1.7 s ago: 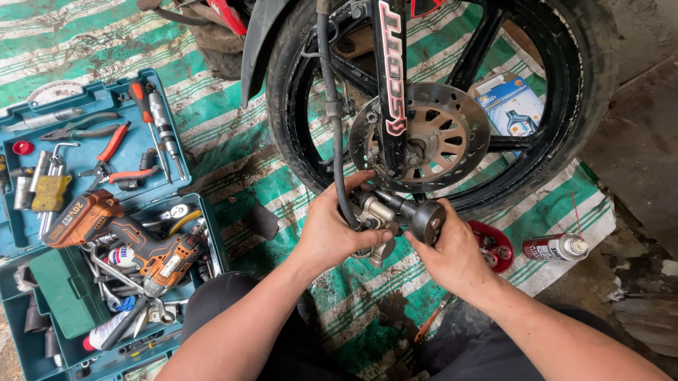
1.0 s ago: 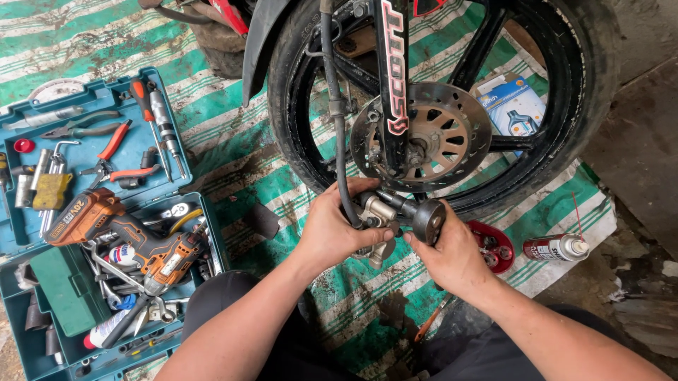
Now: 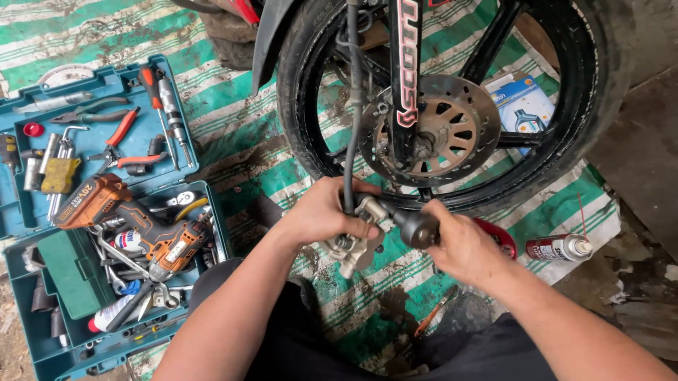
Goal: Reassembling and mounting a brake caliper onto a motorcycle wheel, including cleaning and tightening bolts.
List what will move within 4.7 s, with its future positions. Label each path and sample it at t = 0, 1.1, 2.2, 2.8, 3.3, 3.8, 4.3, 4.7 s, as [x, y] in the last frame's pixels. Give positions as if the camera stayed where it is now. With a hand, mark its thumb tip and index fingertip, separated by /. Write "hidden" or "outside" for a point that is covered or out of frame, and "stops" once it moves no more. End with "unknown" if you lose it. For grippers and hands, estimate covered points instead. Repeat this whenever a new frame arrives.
silver brake caliper: [359, 235] [368, 230] [373, 228] [375, 229] [369, 235] [383, 213] [381, 217] [395, 219]
black ratchet wrench with socket: [421, 230] [412, 271] [430, 223] [429, 231] [426, 244] [417, 263] [487, 213] [512, 345]
left hand: [377, 236]/[378, 194] [387, 234]/[382, 191] [385, 234]/[385, 190] [385, 238]/[387, 191] [379, 244]/[385, 198] [396, 228]/[389, 177] [392, 230]/[389, 178] [399, 236]/[401, 181]
right hand: [424, 241]/[421, 216] [393, 251]/[406, 241] [446, 235]/[435, 203] [456, 235]/[438, 207] [454, 246]/[436, 215] [402, 246]/[412, 230] [462, 244]/[484, 221] [528, 371]/[532, 342]

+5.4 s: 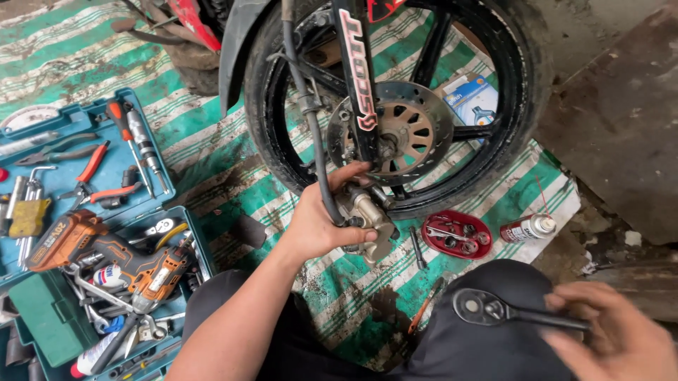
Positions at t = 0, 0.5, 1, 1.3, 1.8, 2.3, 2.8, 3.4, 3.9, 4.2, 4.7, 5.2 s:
silver brake caliper: [367, 219] [356, 222] [358, 218] [360, 199] [361, 195] [358, 196] [360, 198] stops
black ratchet wrench with socket: [514, 313] [327, 279] stops
steel caliper bolt: [382, 198] [372, 200] [374, 196] [386, 184] [375, 185] [376, 187] [375, 188] [375, 189] [403, 174] [381, 186] [401, 192] [401, 189]
left hand: [370, 240]/[367, 169] [364, 241]/[352, 173] [369, 240]/[353, 167] [375, 221]/[350, 155] [374, 218]/[356, 158] [371, 218]/[355, 160] [371, 220]/[356, 162] [370, 222]/[357, 163] [373, 224]/[362, 163] [375, 225]/[370, 170] [371, 228]/[365, 165] [371, 228]/[364, 165]

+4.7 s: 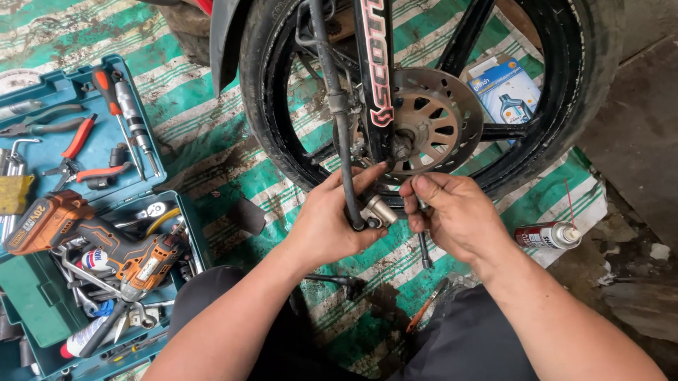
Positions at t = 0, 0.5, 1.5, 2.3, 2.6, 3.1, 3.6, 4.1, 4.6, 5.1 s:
steel caliper bolt: [421, 198] [423, 196] [436, 214] [443, 217] [439, 218] [437, 220] [436, 222] [432, 220] [422, 224] [430, 197]
left hand: [384, 237]/[383, 166] [384, 238]/[382, 166] [381, 234]/[382, 167] [380, 232]/[381, 168] [379, 233]/[380, 168] [379, 232]/[382, 169] [381, 232]/[382, 170] [380, 232]/[382, 170] [381, 232]/[381, 169] [368, 234]/[361, 164]
right hand: [415, 175]/[406, 188] [428, 186]/[411, 183] [452, 215]/[420, 209] [460, 217]/[425, 213] [455, 217]/[424, 213] [449, 222]/[421, 215] [443, 226]/[421, 215] [436, 234]/[420, 217] [424, 251]/[415, 219] [427, 217]/[429, 188]

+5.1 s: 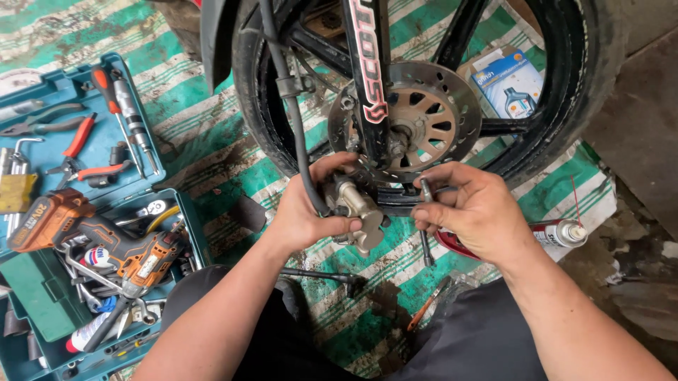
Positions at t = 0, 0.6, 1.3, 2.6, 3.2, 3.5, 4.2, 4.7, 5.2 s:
silver brake caliper: [355, 212] [319, 167] [219, 134] [317, 120] [321, 121] [313, 122] [261, 155] [275, 167] [284, 140]
steel caliper bolt: [426, 193] [407, 204] [398, 215] [393, 212] [390, 216] [397, 220] [409, 226] [392, 219] [373, 211]
left hand: [361, 232]/[353, 160] [321, 170]/[295, 114] [194, 119]/[140, 86] [306, 84]/[316, 47] [307, 96]/[315, 45] [286, 98]/[306, 51] [238, 103]/[258, 64] [258, 118]/[289, 78] [252, 112]/[280, 66]
right hand: [422, 213]/[425, 183] [406, 215]/[416, 202] [408, 226]/[404, 215] [407, 220]/[399, 210] [405, 223]/[395, 214] [409, 229]/[402, 222] [398, 235]/[376, 204] [338, 205]/[308, 156] [368, 218]/[352, 177]

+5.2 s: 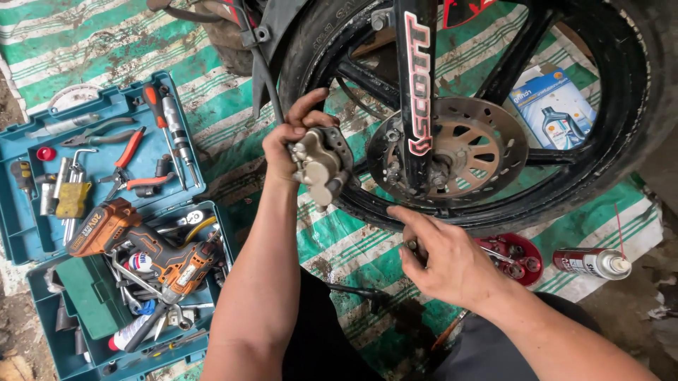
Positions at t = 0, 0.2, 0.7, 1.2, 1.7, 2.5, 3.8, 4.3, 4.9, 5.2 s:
silver brake caliper: [322, 163] [338, 159] [355, 160] [345, 154] [343, 152] [320, 147] [355, 158] [359, 166] [366, 161] [365, 163]
steel caliper bolt: [414, 248] [427, 252] [436, 251] [432, 253] [446, 257] [451, 262] [428, 255] [404, 247] [358, 247] [354, 207]
left hand: [294, 136]/[322, 91] [313, 132]/[337, 89] [335, 135]/[365, 96] [319, 125]/[348, 89] [317, 123]/[344, 88] [294, 116]/[313, 84] [335, 133]/[363, 86] [353, 136]/[370, 81] [357, 130]/[376, 77] [358, 124]/[369, 81]
right hand: [408, 253]/[394, 212] [418, 258]/[404, 219] [431, 259]/[412, 220] [426, 263]/[408, 225] [440, 265]/[421, 232] [446, 271]/[425, 243] [419, 269]/[410, 247] [400, 257]/[394, 245] [367, 244]/[370, 214] [370, 206]/[368, 196]

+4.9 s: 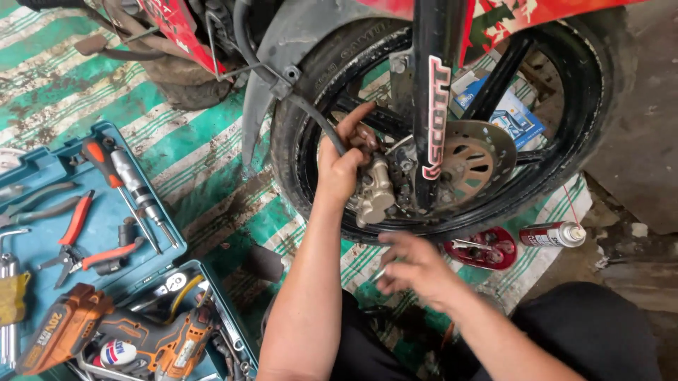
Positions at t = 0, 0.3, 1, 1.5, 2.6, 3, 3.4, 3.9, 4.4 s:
silver brake caliper: [374, 190] [375, 193] [371, 190] [368, 188] [379, 187] [379, 183] [382, 181] [388, 178] [391, 173]
steel caliper bolt: [378, 275] [369, 238] [367, 237] [371, 236] [417, 223] stops
left hand: [360, 161]/[369, 108] [365, 157]/[366, 113] [395, 195]/[361, 154] [395, 189]/[356, 153] [405, 192]/[371, 149] [406, 189]/[369, 150] [410, 190]/[374, 146] [412, 189]/[378, 142] [415, 189]/[384, 141]
right hand: [388, 271]/[379, 239] [384, 233]/[383, 224] [385, 234]/[374, 223] [387, 233]/[379, 222] [400, 214]/[412, 206] [403, 209]/[409, 206] stops

